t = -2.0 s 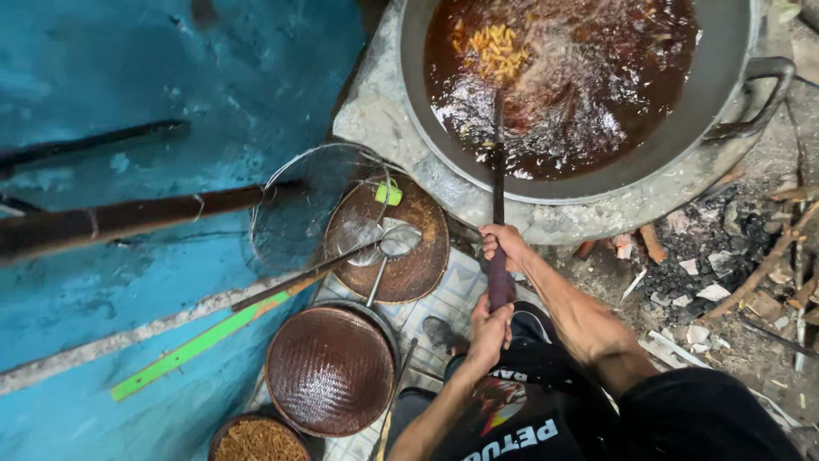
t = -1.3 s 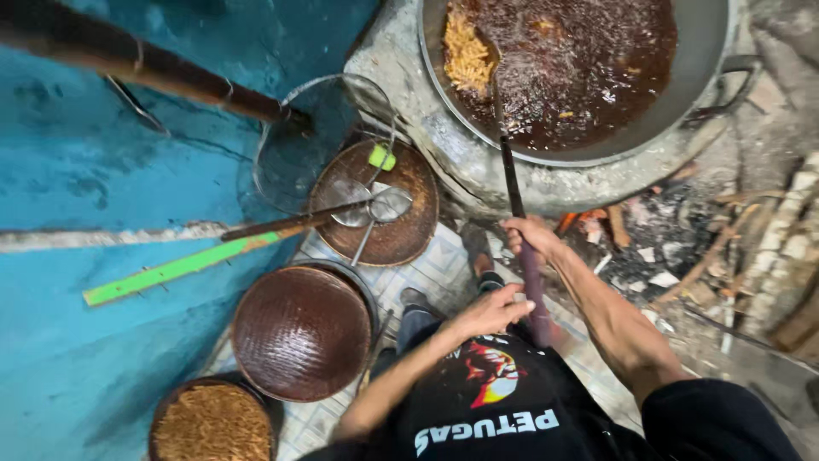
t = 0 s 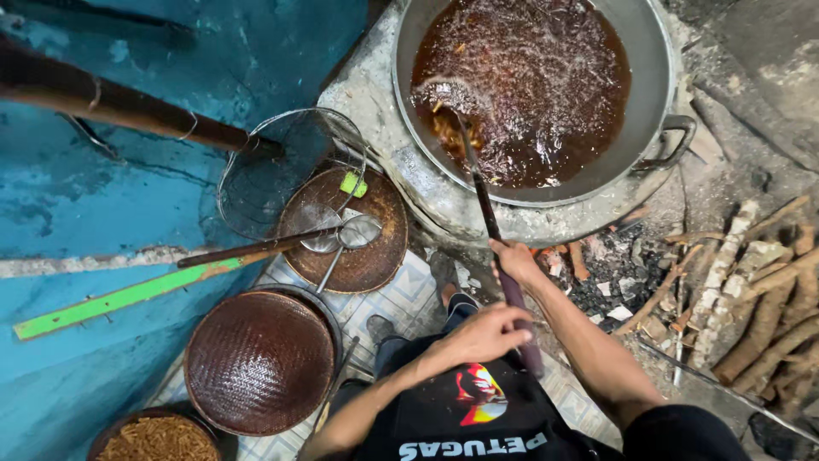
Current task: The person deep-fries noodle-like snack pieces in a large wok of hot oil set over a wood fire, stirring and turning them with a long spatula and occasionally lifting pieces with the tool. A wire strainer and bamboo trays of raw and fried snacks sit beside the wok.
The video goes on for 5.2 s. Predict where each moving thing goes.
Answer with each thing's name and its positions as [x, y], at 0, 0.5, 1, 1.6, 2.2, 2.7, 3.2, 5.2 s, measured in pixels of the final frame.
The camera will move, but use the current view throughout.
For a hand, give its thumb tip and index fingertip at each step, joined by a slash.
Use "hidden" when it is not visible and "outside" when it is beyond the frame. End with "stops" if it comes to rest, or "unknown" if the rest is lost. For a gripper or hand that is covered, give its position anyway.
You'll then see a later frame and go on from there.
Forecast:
long metal spatula with purple handle: [488, 215] [478, 139] [515, 92] [518, 115] [490, 176] [470, 231] [472, 279] [473, 149]
left hand: [526, 338]/[527, 321] [478, 241]/[460, 220] [504, 170]/[504, 176] [502, 196]/[505, 207] [475, 250]/[478, 262] [476, 298]/[483, 309] [507, 398]/[516, 381] [531, 143]/[521, 113]
right hand: [491, 242]/[490, 250] [462, 160]/[461, 173] [500, 110]/[502, 113] [499, 137]/[502, 139] [474, 192]/[476, 194] [470, 228]/[466, 237] [495, 271]/[470, 278] [482, 157]/[471, 151]

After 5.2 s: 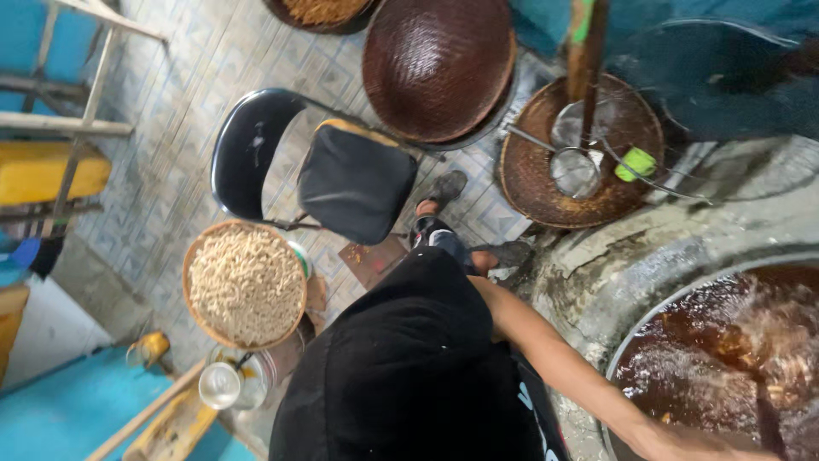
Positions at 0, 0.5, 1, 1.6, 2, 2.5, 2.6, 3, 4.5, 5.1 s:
long metal spatula with purple handle: [768, 420] outside outside outside outside outside outside outside hidden outside
left hand: outside outside [581, 355]/[591, 356] [513, 284]/[524, 290] [490, 231]/[498, 233] [492, 212]/[499, 213] [510, 227]/[518, 228] [535, 259]/[546, 260] [451, 199]/[455, 202] [417, 173]/[423, 178]
right hand: [755, 429]/[761, 414] outside outside outside outside outside outside outside unknown

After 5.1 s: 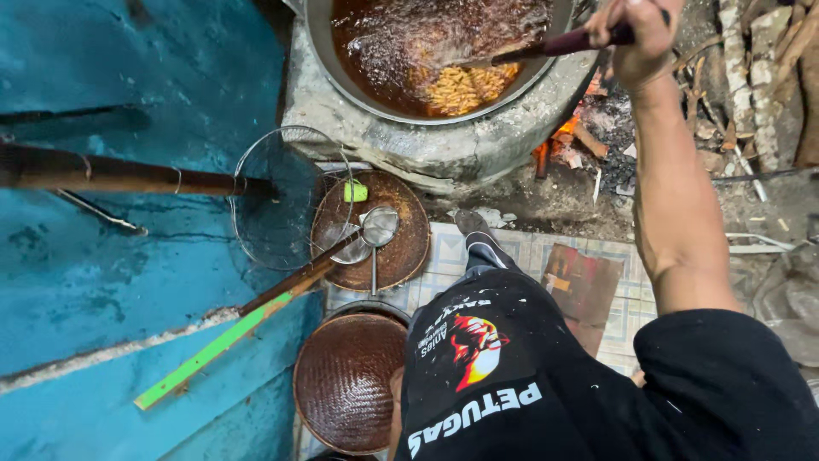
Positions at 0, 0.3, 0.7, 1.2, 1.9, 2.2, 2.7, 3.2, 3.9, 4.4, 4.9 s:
long metal spatula with purple handle: [537, 50] [553, 51] [577, 60] [528, 8] outside [488, 48] [489, 123] [533, 99] [533, 99] [532, 114] [534, 127]
left hand: [416, 354]/[418, 346] [421, 366]/[418, 359] [420, 342]/[425, 343] [413, 285]/[417, 286] [419, 234]/[421, 237] [439, 178]/[449, 180] [473, 178]/[490, 188] [527, 151]/[551, 168] [522, 154]/[545, 172] [520, 170]/[539, 189] [520, 201]/[539, 215]
right hand: outside/[614, 30] outside/[687, 16] outside/[777, 80] [678, 29]/[652, 36] [499, 77]/[502, 66] [470, 132]/[475, 132] [543, 221]/[538, 218] [722, 255]/[720, 254] [692, 309]/[686, 307] [721, 302]/[715, 300] [727, 291]/[723, 290]

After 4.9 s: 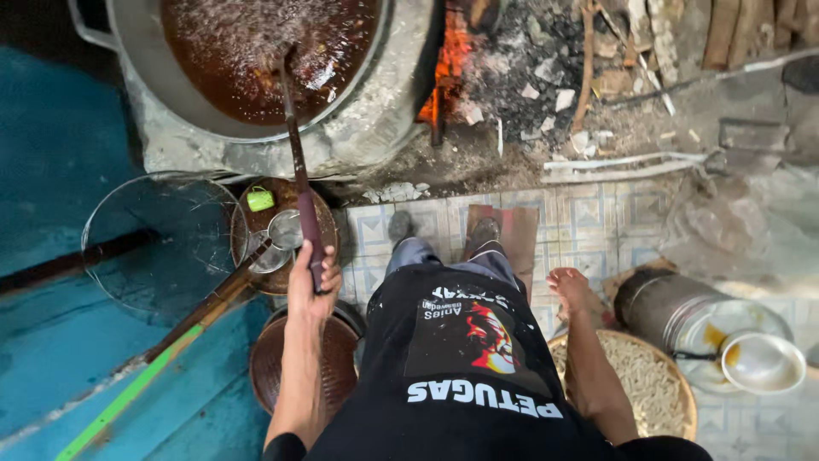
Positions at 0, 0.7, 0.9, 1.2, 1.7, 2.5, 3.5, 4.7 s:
long metal spatula with purple handle: [299, 166] [226, 174] [227, 168] [226, 130] [211, 58] [282, 102] [213, 183] [178, 187]
left hand: [305, 243]/[327, 251] [213, 275]/[220, 260] [226, 244]/[231, 234] [242, 201]/[241, 189] [236, 125]/[227, 110] [314, 184]/[313, 193] [265, 247]/[266, 254] [183, 274]/[195, 274]
right hand: [552, 262]/[550, 261] [392, 226]/[392, 229] [288, 215]/[290, 220] [224, 173]/[230, 180] [222, 95]/[230, 109] [287, 158]/[292, 158] [221, 226]/[227, 226] [191, 221]/[196, 226]

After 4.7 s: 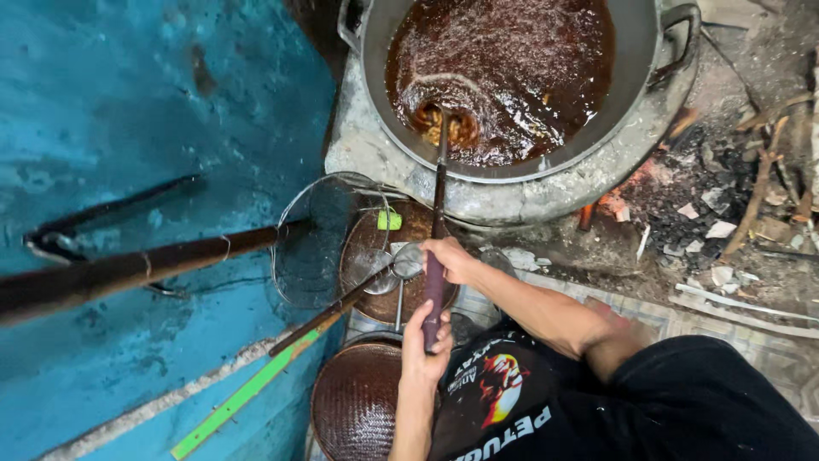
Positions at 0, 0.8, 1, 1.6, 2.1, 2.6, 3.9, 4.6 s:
long metal spatula with purple handle: [439, 211] [485, 111] [502, 99] [521, 141] [505, 200] [466, 241] [453, 202] [495, 88]
left hand: [427, 303]/[435, 307] [477, 179]/[498, 191] [492, 168]/[517, 179] [500, 216]/[524, 234] [485, 270]/[508, 286] [425, 322]/[456, 326] [413, 269]/[416, 249] [504, 147]/[509, 132]
right hand: [420, 244]/[423, 250] [466, 136]/[470, 144] [483, 127]/[487, 135] [499, 173]/[498, 180] [481, 220]/[482, 226] [444, 249]/[448, 258] [429, 266]/[431, 276] [468, 133]/[477, 128]

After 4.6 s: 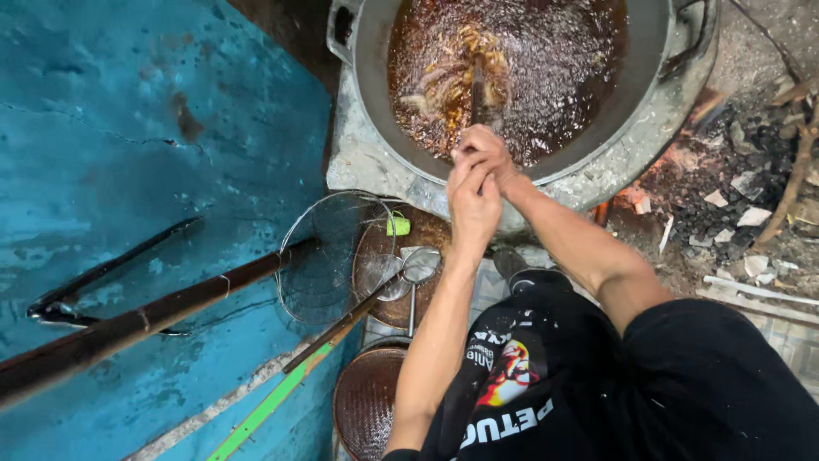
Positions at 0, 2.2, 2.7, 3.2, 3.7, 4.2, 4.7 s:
long metal spatula with purple handle: [479, 113] [517, 178] [515, 170] [513, 161] [510, 152] [491, 88] [516, 86]
right hand: [457, 156]/[465, 150] [478, 124]/[495, 80] [531, 177]/[531, 144] [552, 154]/[529, 141] [515, 169]/[531, 172] [490, 125]/[507, 125] [494, 132]/[507, 131]

